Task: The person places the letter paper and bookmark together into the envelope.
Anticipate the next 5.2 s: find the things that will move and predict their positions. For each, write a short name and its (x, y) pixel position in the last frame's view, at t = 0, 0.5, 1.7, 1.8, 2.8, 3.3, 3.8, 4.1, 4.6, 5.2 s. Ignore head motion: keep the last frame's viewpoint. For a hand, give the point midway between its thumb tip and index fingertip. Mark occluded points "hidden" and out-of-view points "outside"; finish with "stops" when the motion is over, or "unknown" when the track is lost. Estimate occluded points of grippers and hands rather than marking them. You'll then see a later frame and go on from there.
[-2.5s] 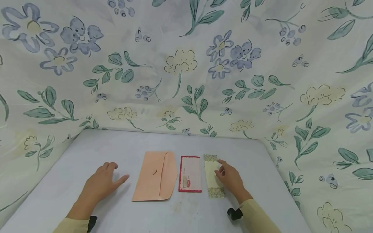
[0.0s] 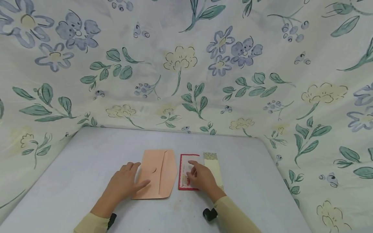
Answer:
left hand: (136, 172) (139, 172) (147, 172) (148, 172) (147, 172) (148, 171) (148, 171) (151, 173) (157, 178) (156, 175)
right hand: (178, 167) (176, 167) (171, 169) (171, 169) (170, 169) (168, 168) (166, 168) stops

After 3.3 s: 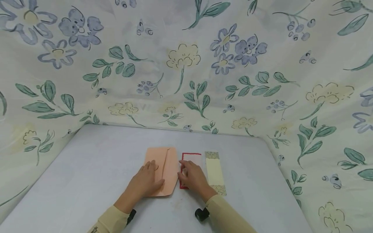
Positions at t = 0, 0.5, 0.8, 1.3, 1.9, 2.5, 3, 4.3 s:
left hand: (149, 170) (150, 169) (153, 172) (159, 176) (158, 174) (158, 172) stops

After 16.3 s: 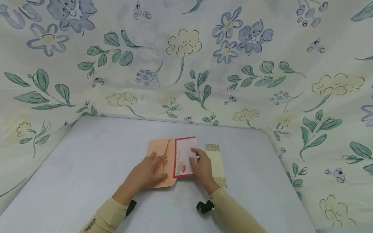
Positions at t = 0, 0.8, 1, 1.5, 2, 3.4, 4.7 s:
red-bordered letter paper: (185, 157) (180, 159) (179, 160) (177, 161) (176, 161) (170, 162) (168, 163)
right hand: (182, 153) (176, 155) (175, 156) (172, 156) (174, 156) (167, 158) (161, 159)

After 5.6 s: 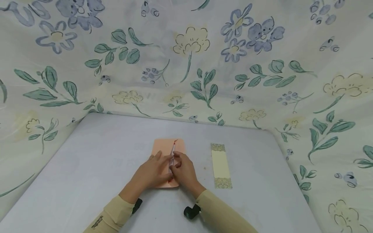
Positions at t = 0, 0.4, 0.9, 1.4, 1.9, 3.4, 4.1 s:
right hand: (163, 158) (163, 158) (169, 157) (174, 155) (180, 156) (191, 156) (197, 156)

